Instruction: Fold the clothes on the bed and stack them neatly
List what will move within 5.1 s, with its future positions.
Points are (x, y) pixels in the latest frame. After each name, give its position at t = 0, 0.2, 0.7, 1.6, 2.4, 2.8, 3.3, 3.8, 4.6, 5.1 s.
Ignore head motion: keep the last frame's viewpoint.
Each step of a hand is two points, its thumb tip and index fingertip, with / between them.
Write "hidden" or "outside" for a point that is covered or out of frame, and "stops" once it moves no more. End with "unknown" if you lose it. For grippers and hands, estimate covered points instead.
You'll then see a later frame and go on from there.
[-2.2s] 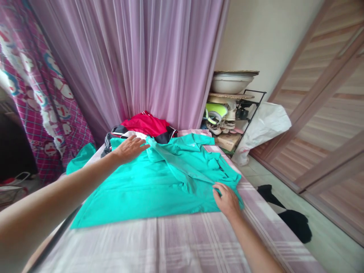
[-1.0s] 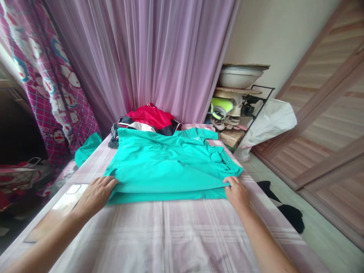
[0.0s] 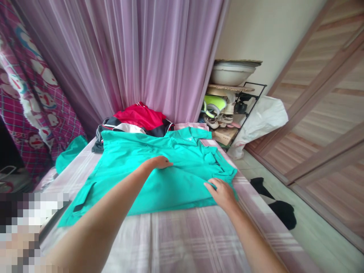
left hand: (174, 164)/(168, 166) (170, 157)/(168, 163) (163, 188)/(164, 176) (136, 191)/(140, 182) (142, 216)/(150, 194) (135, 218)/(142, 195) (95, 219)/(118, 212) (85, 227)/(108, 214) (107, 185)/(107, 180) (136, 190)/(134, 177)
right hand: (205, 183)/(206, 185) (208, 182)/(210, 188) (180, 176)/(177, 168) (218, 186)/(215, 181) (207, 180)/(205, 171) (202, 189)/(199, 179) (220, 196)/(208, 191) (230, 207)/(217, 201) (190, 177)/(191, 174) (144, 187)/(146, 175)

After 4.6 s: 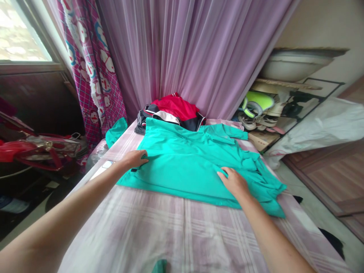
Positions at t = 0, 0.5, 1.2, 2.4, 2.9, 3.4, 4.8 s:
left hand: (147, 159)/(146, 155) (170, 169)/(168, 158) (169, 168)/(168, 158) (166, 167)/(165, 158) (167, 167)/(165, 157) (168, 167)/(166, 158) (149, 166)/(147, 156)
right hand: (221, 171)/(221, 168) (177, 169)/(178, 159) (240, 184)/(236, 175) (238, 173)/(240, 179) (220, 181)/(217, 169) (199, 169)/(198, 156) (227, 183)/(223, 173)

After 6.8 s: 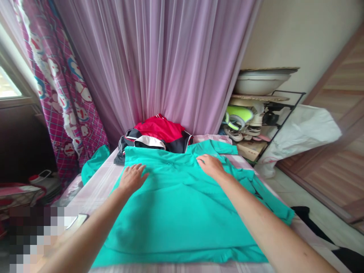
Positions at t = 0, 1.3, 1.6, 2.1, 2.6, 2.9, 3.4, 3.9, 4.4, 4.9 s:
turquoise jacket: (185, 197) (180, 198) (180, 200) (177, 200) (175, 200) (177, 201) (177, 201) (177, 202) (177, 201) (180, 200)
right hand: (198, 160)/(196, 160) (184, 172)/(183, 165) (216, 173)/(214, 168) (219, 149)/(218, 150) (204, 157)/(205, 153) (213, 163)/(215, 158) (219, 168)/(219, 163) (234, 168)/(236, 167) (235, 163)/(237, 162) (213, 170)/(214, 163)

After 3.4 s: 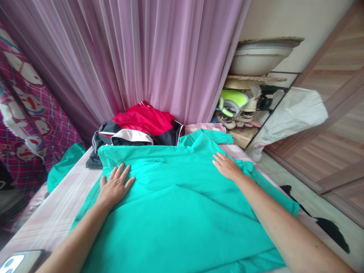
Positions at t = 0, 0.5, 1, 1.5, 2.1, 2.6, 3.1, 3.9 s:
turquoise jacket: (171, 200) (170, 200) (170, 200) (174, 199) (181, 199) (178, 201) (174, 196) (181, 203)
right hand: (215, 161)/(215, 155) (231, 160)/(233, 158) (233, 154)/(234, 152) (209, 164)/(209, 155) (202, 195)/(198, 184) (201, 224)/(196, 203) (247, 221)/(237, 203) (284, 251)/(260, 235)

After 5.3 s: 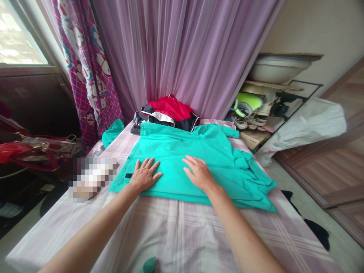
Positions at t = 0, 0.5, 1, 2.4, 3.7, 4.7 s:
turquoise jacket: (191, 163) (186, 161) (184, 160) (182, 162) (187, 161) (186, 161)
left hand: (161, 172)/(159, 161) (161, 173)/(160, 162) (161, 173)/(159, 161) (160, 172)/(158, 162) (162, 168)/(160, 158) (150, 167)/(147, 158)
right hand: (184, 168)/(180, 160) (181, 169)/(182, 160) (213, 179)/(208, 169) (234, 181)/(237, 185) (183, 164)/(184, 157) (221, 175)/(220, 167)

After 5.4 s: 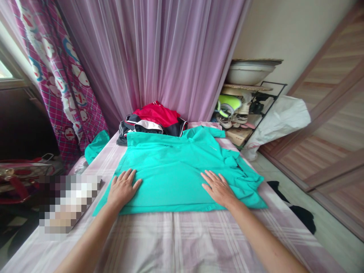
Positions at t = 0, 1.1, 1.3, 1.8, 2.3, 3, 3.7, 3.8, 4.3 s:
right hand: (203, 184)/(200, 174) (227, 183)/(224, 176) (227, 183)/(224, 177) (224, 155)/(223, 155) unknown

